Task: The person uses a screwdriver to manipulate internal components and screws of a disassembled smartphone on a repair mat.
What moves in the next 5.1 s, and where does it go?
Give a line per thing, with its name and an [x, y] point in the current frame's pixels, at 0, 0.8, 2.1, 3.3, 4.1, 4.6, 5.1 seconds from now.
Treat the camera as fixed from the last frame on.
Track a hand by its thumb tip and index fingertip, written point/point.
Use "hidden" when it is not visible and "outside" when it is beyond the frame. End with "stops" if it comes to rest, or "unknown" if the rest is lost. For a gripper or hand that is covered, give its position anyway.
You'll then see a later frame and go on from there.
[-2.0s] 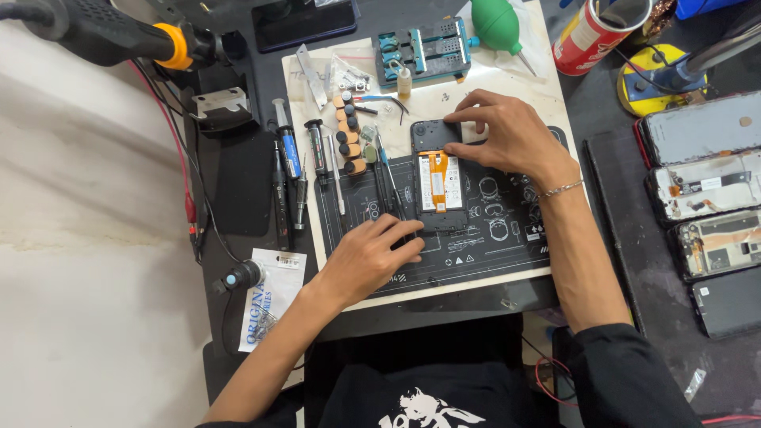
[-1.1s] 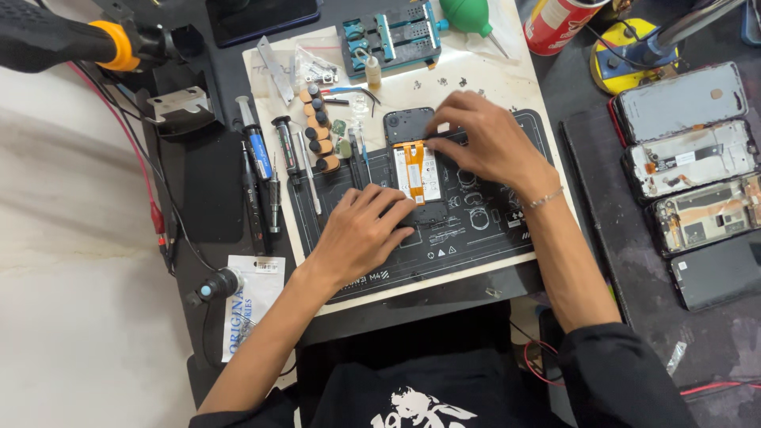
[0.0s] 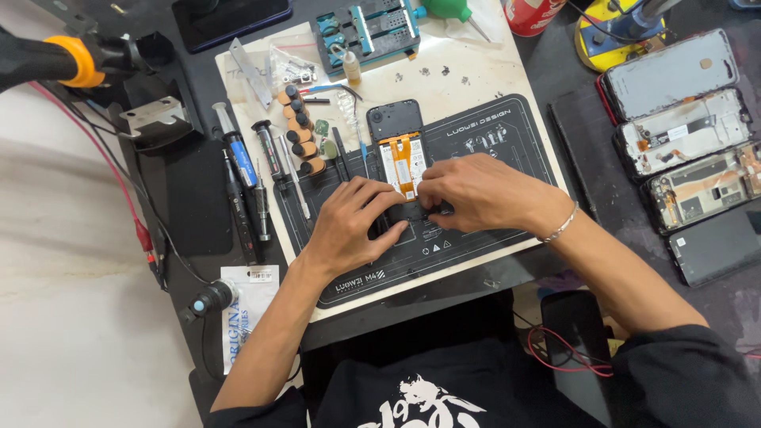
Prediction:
left hand: [402, 226]/[399, 199] [381, 217]/[392, 197] [381, 215]/[391, 197] [380, 214]/[388, 200] [386, 225]/[388, 210] [390, 215]/[389, 206] [388, 213]/[381, 209]
right hand: [439, 222]/[436, 205] [438, 221]/[415, 167] [435, 224]/[408, 183] [435, 219]/[429, 202] [433, 211]/[423, 197] [434, 207]/[431, 197] [431, 211]/[429, 196]

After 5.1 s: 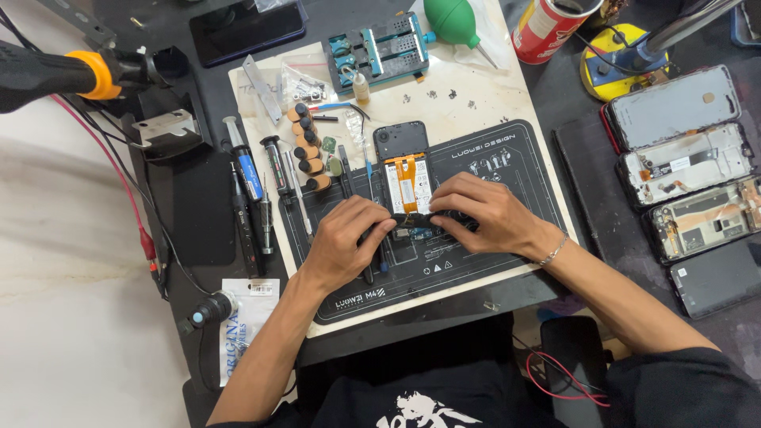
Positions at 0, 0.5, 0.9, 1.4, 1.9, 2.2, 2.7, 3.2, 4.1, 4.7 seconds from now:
small black phone speaker module: [411, 221] [409, 228] [409, 222] [414, 218] [420, 217] [417, 211] [424, 206] [506, 224] [696, 333] [665, 319]
left hand: [393, 225]/[386, 221] [394, 223]/[386, 221] [395, 223]/[388, 218] [404, 235]/[397, 224] [407, 241]/[405, 224] [394, 223]/[398, 212] [408, 225]/[407, 197] [481, 241]/[493, 214] [672, 327]/[706, 317] [638, 320]/[667, 301]
right hand: [435, 224]/[434, 209] [433, 246]/[400, 212] [431, 243]/[400, 200] [427, 233]/[412, 197] [425, 211]/[428, 198] [434, 209]/[433, 194] [446, 218]/[441, 189] [523, 242]/[528, 214] [691, 359]/[720, 345] [666, 341]/[691, 321]

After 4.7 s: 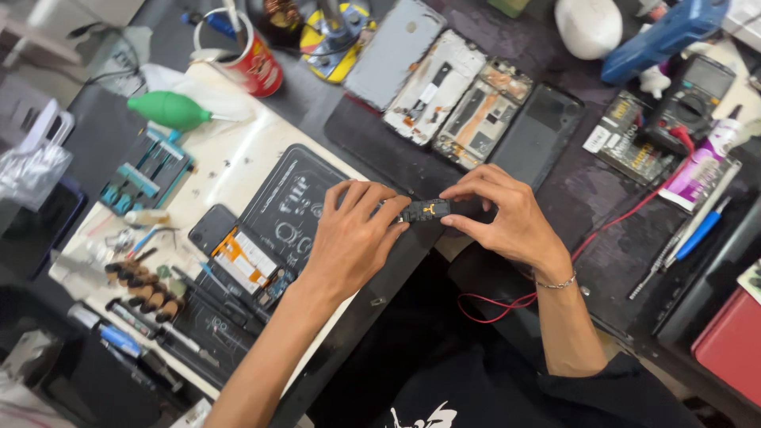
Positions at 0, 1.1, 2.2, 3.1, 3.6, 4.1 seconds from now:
small black phone speaker module: [426, 210] [492, 167] [493, 162] stops
left hand: [405, 228]/[406, 202] [451, 174]/[465, 162] [442, 177]/[460, 166] [446, 177]/[459, 167] [446, 177]/[464, 164] [448, 176]/[469, 154]
right hand: [446, 222]/[447, 195] [487, 199]/[502, 178] [490, 196]/[505, 180] [490, 197]/[507, 178] [490, 196]/[505, 178] [491, 197]/[508, 172]

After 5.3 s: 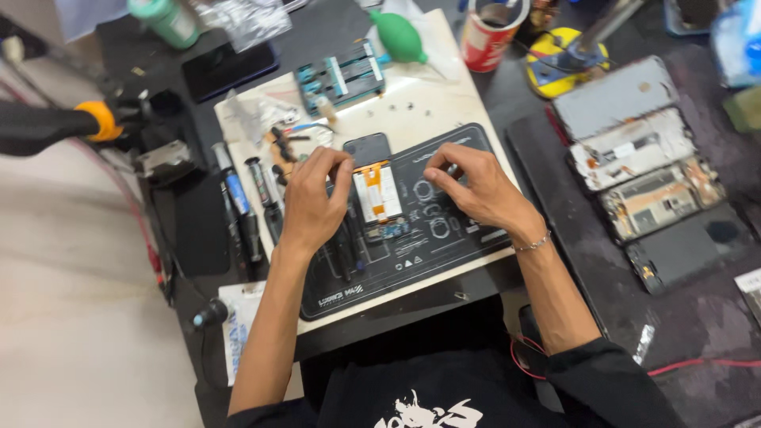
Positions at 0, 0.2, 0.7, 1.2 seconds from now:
black phone motherboard cover: [369, 150] [369, 150] [350, 166] [350, 161]
left hand: [349, 164]/[348, 165] [338, 174]/[339, 167] [339, 178]/[336, 162] [348, 183]/[335, 158]
right hand: [426, 173]/[432, 172] [404, 171]/[400, 158] [380, 171]/[362, 144] [380, 174]/[360, 132]

